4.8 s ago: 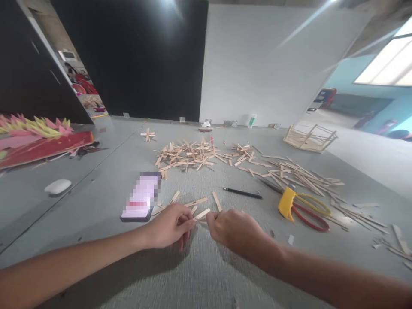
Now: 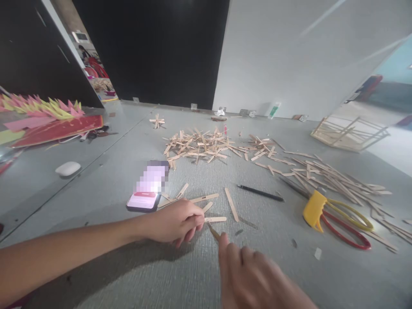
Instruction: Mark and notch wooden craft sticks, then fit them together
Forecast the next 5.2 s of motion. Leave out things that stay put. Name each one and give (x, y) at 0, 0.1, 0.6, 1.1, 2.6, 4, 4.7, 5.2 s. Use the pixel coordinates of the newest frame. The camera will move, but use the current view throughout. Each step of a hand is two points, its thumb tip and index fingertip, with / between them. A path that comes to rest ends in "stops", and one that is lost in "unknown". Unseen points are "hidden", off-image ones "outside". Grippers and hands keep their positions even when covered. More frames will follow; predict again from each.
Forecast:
notched wooden craft stick: (212, 220) (213, 220) (214, 220) (213, 216) (210, 193) (213, 225) (205, 232) (218, 240)
small knife with golden blade: (218, 237) (226, 230) (215, 234) (226, 224) (228, 219) (253, 222) (227, 242) (244, 244)
left hand: (203, 223)/(194, 234) (205, 222)/(193, 235) (206, 222)/(194, 233) (210, 218)/(195, 232) (205, 205)/(196, 220) (224, 226)/(224, 236) (225, 242)/(213, 231) (235, 268)/(226, 244)
right hand: (241, 257)/(222, 239) (251, 246)/(228, 229) (231, 262)/(219, 237) (247, 230)/(230, 223) (233, 218)/(227, 227) (276, 229)/(256, 211) (244, 246)/(233, 250) (259, 246)/(266, 260)

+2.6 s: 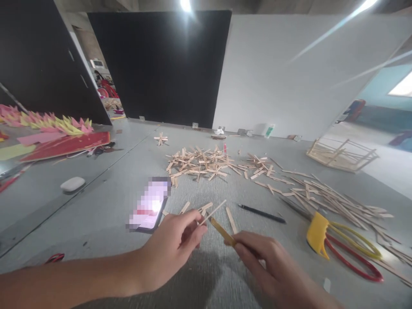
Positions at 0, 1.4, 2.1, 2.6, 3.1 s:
notched wooden craft stick: (212, 214) (215, 248) (208, 256) (221, 264) (213, 246)
small knife with golden blade: (230, 241) (255, 245) (230, 269) (247, 271) (236, 252)
left hand: (207, 226)/(198, 242) (226, 249)/(227, 261) (228, 267)/(215, 255) (239, 297)/(229, 270) (222, 253)/(207, 276)
right hand: (236, 241)/(229, 251) (277, 253)/(257, 233) (248, 273)/(236, 278) (263, 273)/(270, 290) (244, 255)/(249, 263)

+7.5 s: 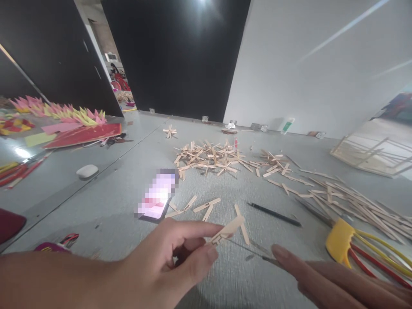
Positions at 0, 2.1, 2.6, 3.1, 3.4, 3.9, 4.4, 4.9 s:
notched wooden craft stick: (223, 234) (229, 252) (219, 239) (219, 242) (221, 245) (223, 245) (226, 235) (226, 244)
small knife with golden blade: hidden hidden (242, 246) (241, 248) (242, 244) (235, 249) (244, 239) (247, 256)
left hand: (223, 244)/(224, 251) (218, 239)/(225, 240) (219, 243)/(203, 259) (217, 249)/(199, 261) (216, 251)/(197, 263) (218, 250)/(200, 261) (218, 240)/(207, 249) (220, 247)/(207, 259)

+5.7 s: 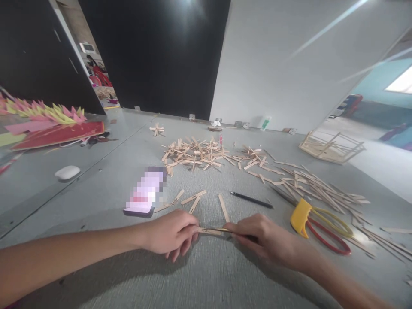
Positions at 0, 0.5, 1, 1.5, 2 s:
small knife with golden blade: (230, 232) (218, 230) (213, 232) (212, 230) hidden
right hand: (235, 238)/(228, 243) (244, 236)/(232, 242) (235, 241)/(221, 247) (238, 243)/(221, 244) (225, 247)/(215, 252)

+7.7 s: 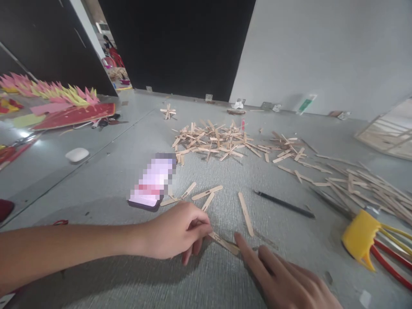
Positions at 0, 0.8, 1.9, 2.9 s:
small knife with golden blade: (236, 251) (236, 251) (237, 252) (229, 242)
right hand: (265, 276)/(239, 239) (268, 269)/(237, 238) (266, 268)/(237, 238) (265, 265)/(232, 234)

